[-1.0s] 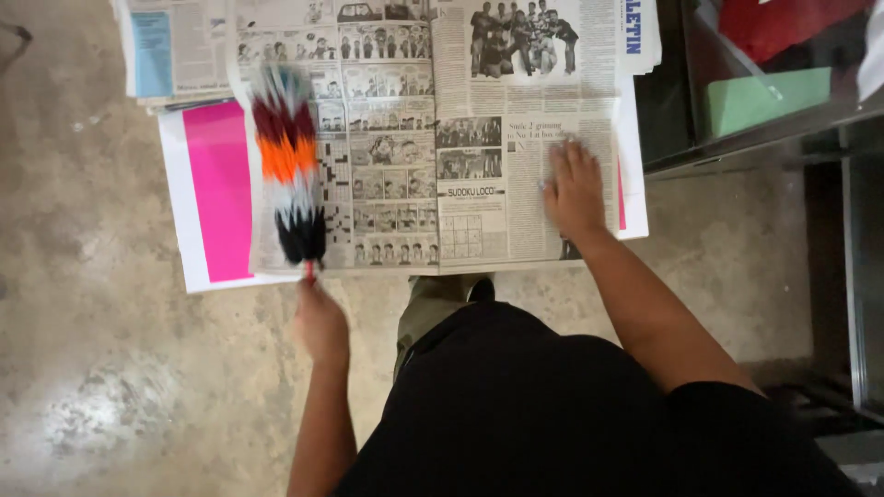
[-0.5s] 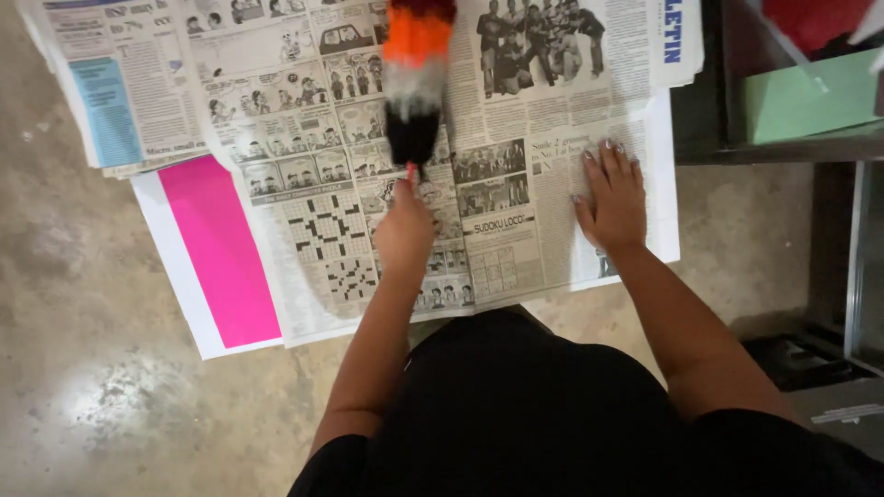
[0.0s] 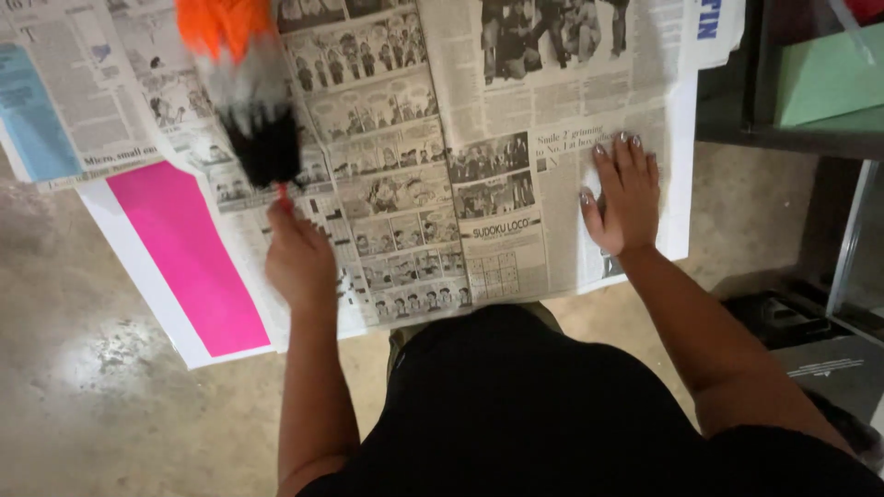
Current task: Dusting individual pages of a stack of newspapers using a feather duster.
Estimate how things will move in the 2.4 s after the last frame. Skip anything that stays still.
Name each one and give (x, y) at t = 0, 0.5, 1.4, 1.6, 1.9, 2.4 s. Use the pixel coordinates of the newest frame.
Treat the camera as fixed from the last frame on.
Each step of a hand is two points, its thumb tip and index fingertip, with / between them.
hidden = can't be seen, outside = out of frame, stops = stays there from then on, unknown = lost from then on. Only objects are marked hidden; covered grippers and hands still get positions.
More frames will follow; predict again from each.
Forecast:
multicolored feather duster: (240, 75) (191, 107) (124, 210) stops
left hand: (297, 218)/(283, 204) (255, 241)/(240, 230) (446, 257)/(437, 217) (514, 257)/(506, 206) (516, 257)/(511, 208) (525, 264)/(511, 213)
right hand: (581, 190)/(594, 148) (585, 191)/(598, 149) (591, 194)/(600, 148) (601, 188)/(619, 141) (662, 182)/(692, 175) (674, 200)/(691, 190)

